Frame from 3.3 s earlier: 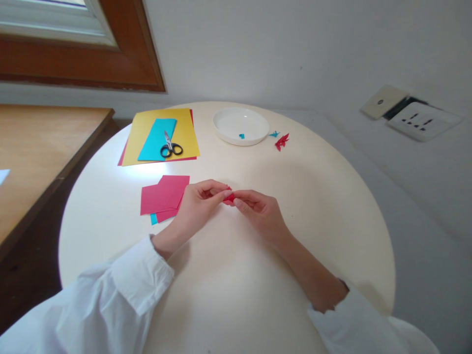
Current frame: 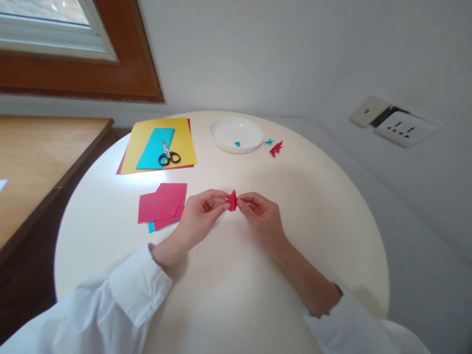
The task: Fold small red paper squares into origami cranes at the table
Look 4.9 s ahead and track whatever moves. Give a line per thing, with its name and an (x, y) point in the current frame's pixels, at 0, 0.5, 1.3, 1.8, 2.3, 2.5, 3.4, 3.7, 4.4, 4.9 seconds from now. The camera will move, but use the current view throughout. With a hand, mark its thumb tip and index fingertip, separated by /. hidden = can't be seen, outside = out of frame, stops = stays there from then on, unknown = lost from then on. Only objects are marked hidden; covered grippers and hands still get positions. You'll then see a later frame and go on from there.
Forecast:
small red folded origami paper: (232, 201) (231, 202) (230, 203) (228, 201) (229, 202) (228, 204) (227, 205) (233, 201) (232, 208) (220, 221)
left hand: (235, 204)/(231, 199) (237, 206)/(234, 204) (237, 205)/(233, 204) (235, 202)/(230, 203) (235, 202)/(232, 203) (235, 202)/(230, 206) (231, 199)/(226, 202) (230, 198)/(225, 201) (236, 206)/(231, 214) (226, 216)/(218, 206)
right hand: (236, 201)/(236, 203) (235, 204)/(234, 204) (234, 205)/(236, 202) (230, 207)/(236, 204) (231, 206)/(236, 205) (230, 207)/(235, 206) (224, 213)/(227, 221) (239, 200)/(237, 207) (239, 200)/(237, 211) (253, 204)/(247, 214)

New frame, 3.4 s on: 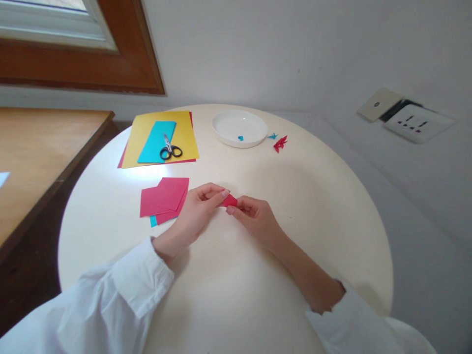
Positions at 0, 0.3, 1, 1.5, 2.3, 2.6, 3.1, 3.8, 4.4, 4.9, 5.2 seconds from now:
small red folded origami paper: (229, 200) (235, 195) (235, 203) (223, 215) (216, 232) (218, 233) (226, 225) (233, 207) (235, 208) stops
left hand: (234, 193)/(228, 196) (233, 192)/(228, 196) (239, 201)/(233, 208) (228, 210)/(220, 200) (223, 229)/(214, 220) (228, 231)/(221, 217) (232, 219)/(225, 211) (234, 204)/(237, 200) (235, 206)/(239, 200) (239, 208)/(242, 202) (238, 205)/(236, 205)
right hand: (226, 208)/(229, 215) (242, 194)/(240, 201) (242, 195)/(239, 205) (256, 199)/(249, 209) (253, 211)/(246, 219) (251, 213)/(245, 221) (245, 219)/(242, 210) (240, 208)/(233, 203) (241, 206)/(236, 202) (244, 202)/(242, 206) (243, 203)/(239, 205)

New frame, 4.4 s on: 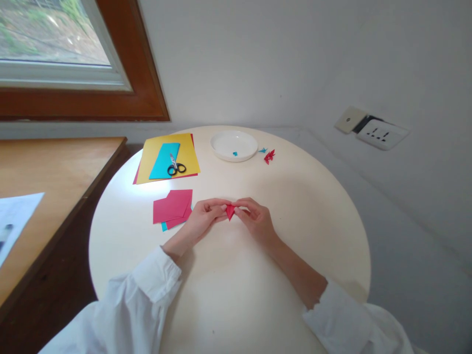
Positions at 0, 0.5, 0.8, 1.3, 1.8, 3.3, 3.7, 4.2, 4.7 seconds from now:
left hand: (230, 208)/(233, 204) (232, 210)/(235, 206) (232, 207)/(231, 209) (233, 208)/(226, 200) (232, 208)/(229, 204) (233, 211)/(230, 216) (233, 211)/(228, 219) (230, 206)/(227, 214) (230, 206)/(226, 214)
right hand: (235, 209)/(231, 206) (237, 205)/(236, 209) (236, 206)/(234, 209) (235, 208)/(233, 208) (231, 210)/(234, 211) (229, 214)/(229, 218) (228, 214)/(228, 219) (231, 213)/(231, 217) (233, 209)/(232, 208)

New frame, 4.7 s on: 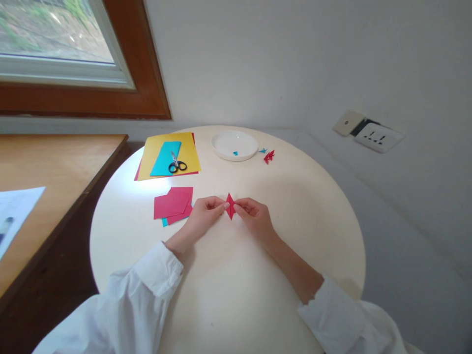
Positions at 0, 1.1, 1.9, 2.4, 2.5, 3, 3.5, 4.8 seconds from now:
left hand: (230, 204)/(226, 211) (230, 206)/(234, 202) (231, 207)/(233, 204) (234, 207)/(234, 207) (234, 208)/(234, 208) (229, 207)/(230, 210) (231, 206)/(228, 212) (232, 207)/(225, 216)

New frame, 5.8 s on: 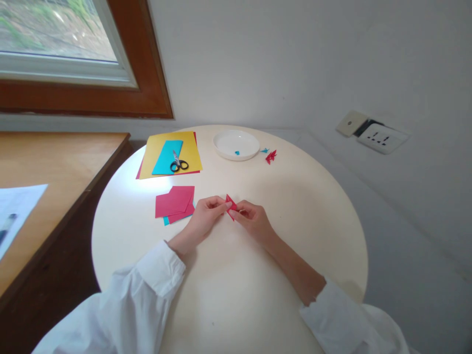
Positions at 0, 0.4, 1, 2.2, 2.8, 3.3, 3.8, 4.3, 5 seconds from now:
left hand: (233, 203)/(229, 212) (233, 204)/(228, 211) (230, 203)/(228, 208) (225, 196)/(230, 197) (228, 198)/(227, 204) (234, 200)/(227, 214) (239, 209)/(230, 224) stops
right hand: (229, 212)/(230, 215) (228, 211)/(232, 218) (229, 212)/(236, 221) (230, 214)/(232, 222) (229, 218)/(234, 226) (229, 215)/(234, 224) (229, 219)/(232, 226) (228, 221)/(232, 228) (231, 216)/(236, 223)

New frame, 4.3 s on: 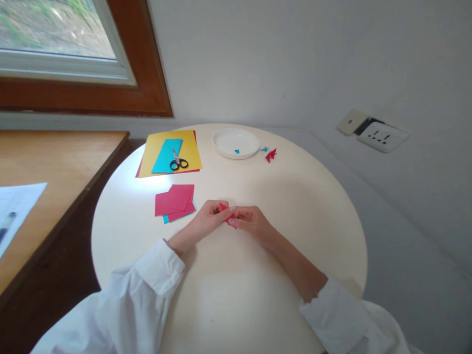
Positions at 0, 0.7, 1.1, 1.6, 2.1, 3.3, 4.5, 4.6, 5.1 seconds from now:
small red folded origami paper: (228, 213) (231, 207) (231, 208) (232, 211) (235, 206) (231, 201) stops
left hand: (239, 208)/(229, 223) (238, 206)/(231, 222) (237, 207)/(231, 222) (232, 201)/(230, 201) (238, 209)/(239, 207) (239, 204)/(236, 204) (241, 207)/(236, 205) (240, 206)/(236, 206) (239, 204)/(234, 209)
right hand: (228, 219)/(232, 226) (231, 214)/(236, 221) (232, 214)/(235, 221) (234, 212)/(236, 221) (242, 200)/(242, 209) (236, 204)/(236, 202) (237, 203)/(237, 206) stops

